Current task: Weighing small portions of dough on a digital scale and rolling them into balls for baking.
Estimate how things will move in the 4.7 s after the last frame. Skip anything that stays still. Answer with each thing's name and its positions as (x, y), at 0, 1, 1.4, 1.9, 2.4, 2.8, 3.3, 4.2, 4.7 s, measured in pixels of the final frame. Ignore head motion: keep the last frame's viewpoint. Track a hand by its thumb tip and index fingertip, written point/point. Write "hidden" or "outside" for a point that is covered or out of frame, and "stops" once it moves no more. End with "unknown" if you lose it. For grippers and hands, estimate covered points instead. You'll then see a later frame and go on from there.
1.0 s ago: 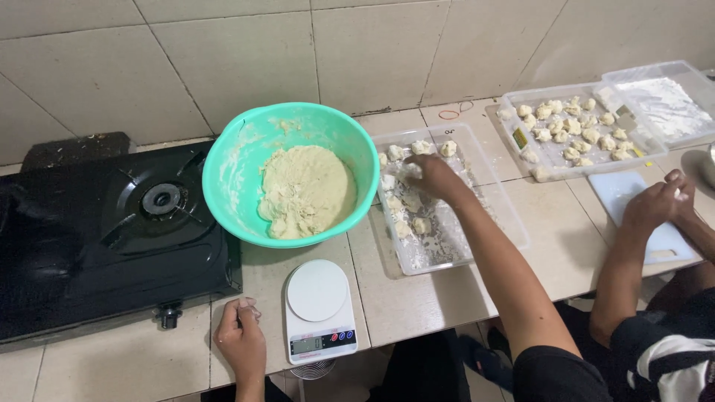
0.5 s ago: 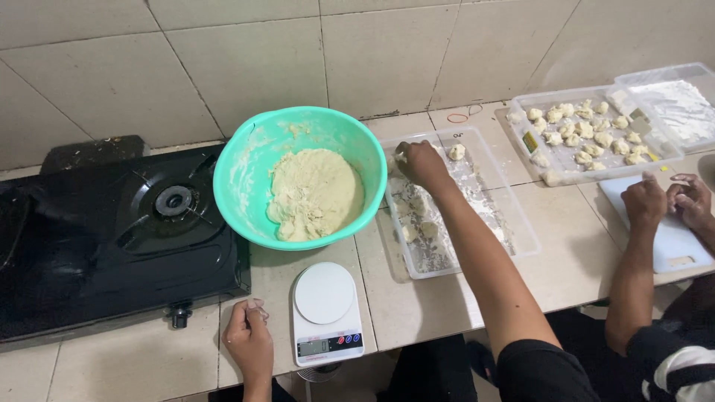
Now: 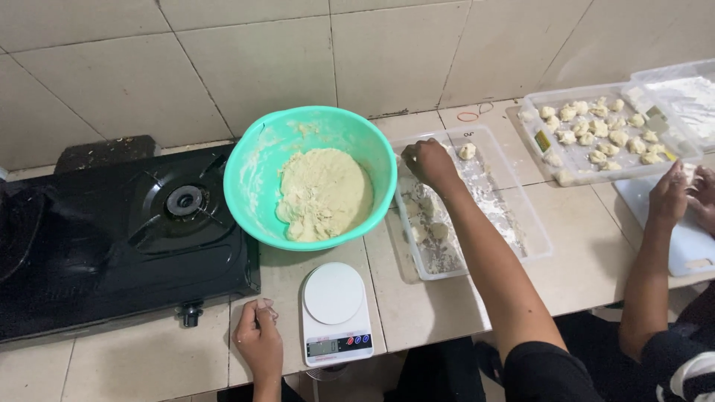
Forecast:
small dough ball: (430, 207) (430, 207) (430, 207) (434, 199) (454, 197) (452, 194) (449, 190) (455, 189) (455, 189)
right hand: (410, 163)/(401, 161) (449, 179)/(447, 169) (453, 180)/(439, 159) (434, 195)/(429, 196) (411, 205)/(413, 208) (432, 197)/(435, 181) (453, 196)/(448, 183) (420, 233)/(421, 232) (413, 212)/(412, 190)

